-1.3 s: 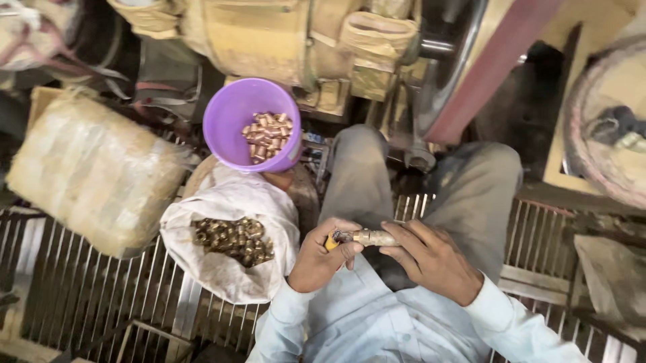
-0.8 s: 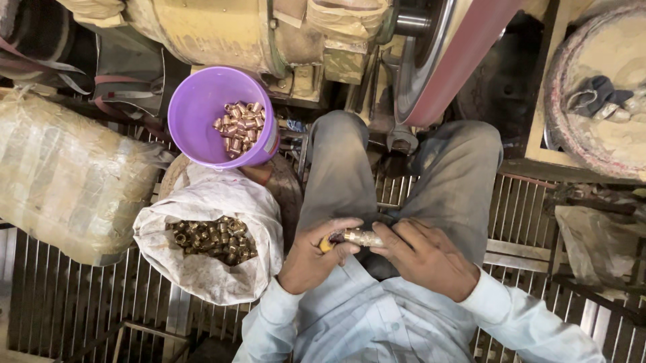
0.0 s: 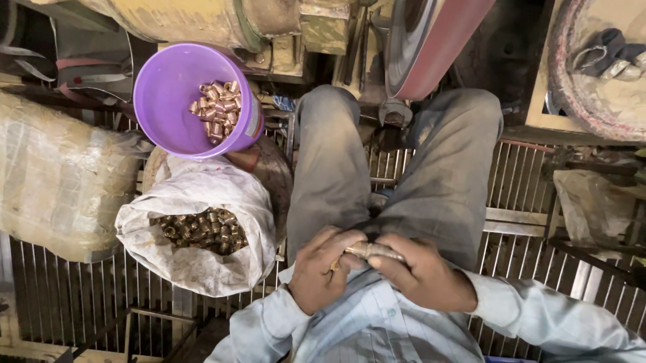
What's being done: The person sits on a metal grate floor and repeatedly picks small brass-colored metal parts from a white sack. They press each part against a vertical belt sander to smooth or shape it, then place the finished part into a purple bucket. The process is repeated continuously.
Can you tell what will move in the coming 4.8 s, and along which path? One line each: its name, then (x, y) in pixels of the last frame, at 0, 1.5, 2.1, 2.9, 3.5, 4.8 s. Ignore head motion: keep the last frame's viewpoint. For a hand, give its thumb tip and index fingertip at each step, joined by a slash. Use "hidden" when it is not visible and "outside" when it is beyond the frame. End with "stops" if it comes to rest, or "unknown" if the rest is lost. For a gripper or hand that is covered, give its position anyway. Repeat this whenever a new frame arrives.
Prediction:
tapered holder stick: (385, 253) (425, 213) (434, 141) (432, 119) (431, 117) (448, 156)
small brass fitting: (357, 249) (404, 207) (414, 139) (416, 117) (415, 117) (420, 154)
left hand: (344, 259)/(359, 235) (413, 222)/(414, 197) (418, 150)/(425, 146) (425, 121)/(434, 127) (425, 119)/(432, 124) (426, 165)/(426, 147)
right hand: (376, 263)/(371, 253) (428, 220)/(421, 224) (437, 148)/(437, 131) (439, 125)/(440, 116) (436, 118)/(438, 118) (447, 165)/(449, 150)

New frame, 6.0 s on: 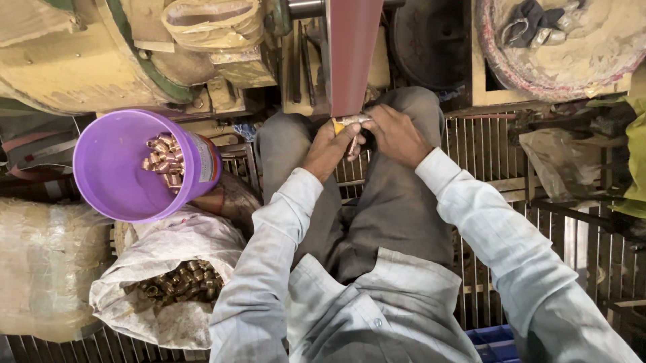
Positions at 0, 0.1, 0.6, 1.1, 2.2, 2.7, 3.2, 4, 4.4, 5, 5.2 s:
tapered holder stick: (362, 119) (362, 118) (361, 119) (359, 121) (361, 118) (361, 118) (369, 125) (356, 120) (359, 122) (357, 193) (339, 221)
small brass fitting: (346, 121) (345, 120) (345, 120) (344, 123) (345, 120) (344, 120) (349, 126) (342, 122) (341, 122) (338, 189) (314, 220)
left hand: (356, 124)/(364, 125) (355, 124)/(363, 126) (357, 128)/(362, 126) (355, 123)/(360, 129) (357, 124)/(365, 125) (357, 123)/(364, 124) (360, 134)/(362, 127) (354, 123)/(361, 126) (354, 124)/(364, 120) (350, 211)/(339, 174) (305, 241)/(313, 195)
right hand: (368, 120)/(368, 116) (367, 119)/(368, 117) (368, 122)/(368, 120) (362, 113)/(373, 122) (366, 118)/(370, 117) (366, 110)/(370, 131) (371, 132)/(369, 120) (362, 117)/(365, 118) (364, 111)/(370, 131) (363, 201)/(367, 194) (338, 232)/(341, 215)

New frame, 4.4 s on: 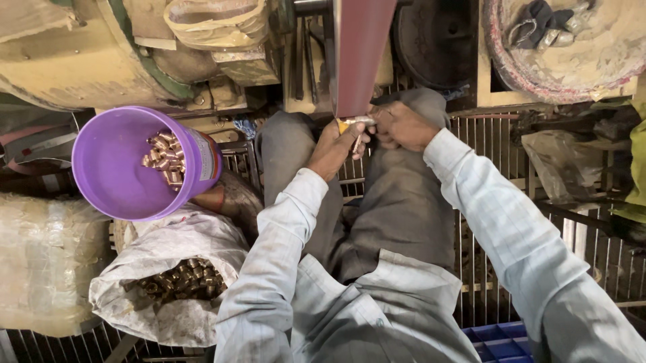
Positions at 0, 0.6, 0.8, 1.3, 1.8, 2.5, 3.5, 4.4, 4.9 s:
tapered holder stick: (366, 121) (364, 194) (347, 222) (334, 215) (367, 133) (366, 118) (335, 214) (340, 219) (332, 213)
small brass fitting: (348, 121) (345, 189) (321, 220) (309, 214) (349, 133) (350, 118) (309, 205) hidden hidden
left hand: (362, 123)/(372, 120) (357, 211)/(347, 174) (312, 242)/(320, 195) (309, 231)/(317, 202) (353, 142)/(361, 132) (352, 121)/(364, 121) (310, 204)/(314, 199) (64, 193)/(64, 186) (203, 253)/(190, 247)
right hand: (372, 110)/(378, 131) (371, 202)/(375, 195) (344, 233)/(348, 216) (340, 221)/(341, 205) (377, 137)/(368, 123) (372, 119)/(368, 116) (341, 216)/(338, 237) (341, 229)/(344, 213) (332, 221)/(330, 210)

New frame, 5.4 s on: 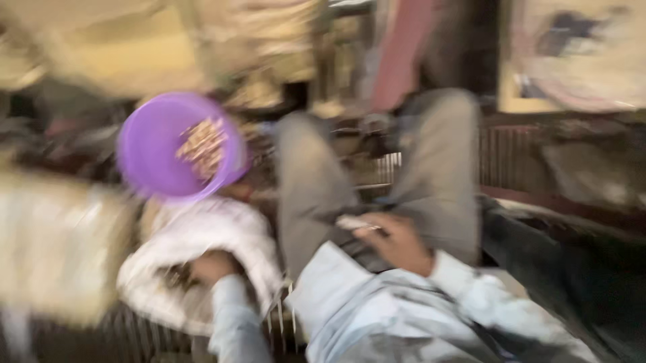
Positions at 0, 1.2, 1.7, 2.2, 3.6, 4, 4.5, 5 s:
tapered holder stick: (359, 225) hidden hidden (380, 236) (362, 222) (367, 214) (390, 236) (407, 160)
small brass fitting: hidden hidden hidden (352, 234) hidden (352, 209) (367, 234) (389, 161)
right hand: (359, 233)/(359, 220) (375, 228)/(366, 214) (374, 253)/(367, 240) (382, 252)/(384, 224) (364, 210)/(367, 230) (374, 209)/(372, 226) (387, 247)/(389, 233) (413, 165)/(409, 153)

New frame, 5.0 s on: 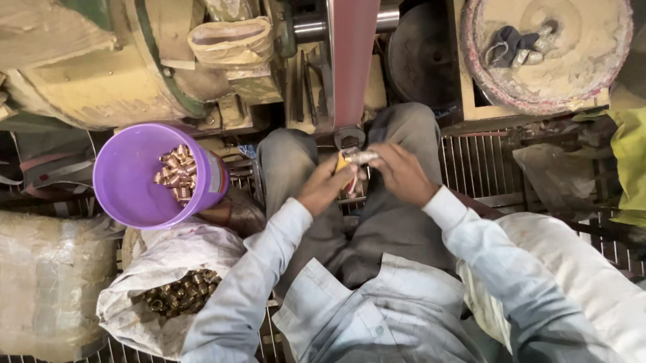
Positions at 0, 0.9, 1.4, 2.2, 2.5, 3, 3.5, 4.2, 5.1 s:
tapered holder stick: (368, 156) (363, 127) (363, 127) (366, 154) (365, 142) (363, 126) stops
small brass fitting: (352, 158) (349, 131) (348, 130) (351, 151) (351, 142) (350, 127) stops
left hand: (352, 168)/(360, 160) (351, 133)/(359, 135) (352, 134)/(361, 134) (358, 161)/(360, 149) (356, 149)/(360, 143) (355, 131)/(361, 132) stops
right hand: (375, 160)/(370, 149) (366, 124)/(368, 126) (369, 127)/(365, 124) (371, 147)/(371, 163) (370, 144)/(368, 137) (367, 118)/(370, 123) (365, 115)/(369, 123) (370, 121)/(371, 128) (369, 128)/(365, 119)

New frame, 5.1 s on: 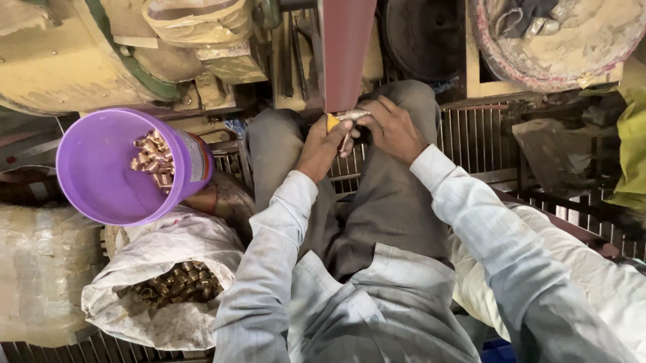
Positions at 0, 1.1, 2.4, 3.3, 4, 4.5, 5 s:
tapered holder stick: (357, 114) (357, 117) (357, 116) (357, 117) (347, 215) (302, 244) (289, 224)
small brass fitting: (341, 116) (340, 118) (340, 117) (339, 118) (324, 214) (279, 230) hidden
left hand: (348, 121)/(354, 121) (347, 121)/(354, 120) (348, 122)/(353, 121) (347, 123)/(357, 118) (324, 234)/(334, 201) (288, 231)/(293, 223) (136, 200)/(154, 196)
right hand: (364, 117)/(360, 108) (357, 103)/(364, 124) (363, 119)/(361, 112) (357, 101)/(366, 123) (359, 207)/(362, 226) (301, 228)/(317, 254) (283, 235)/(303, 226)

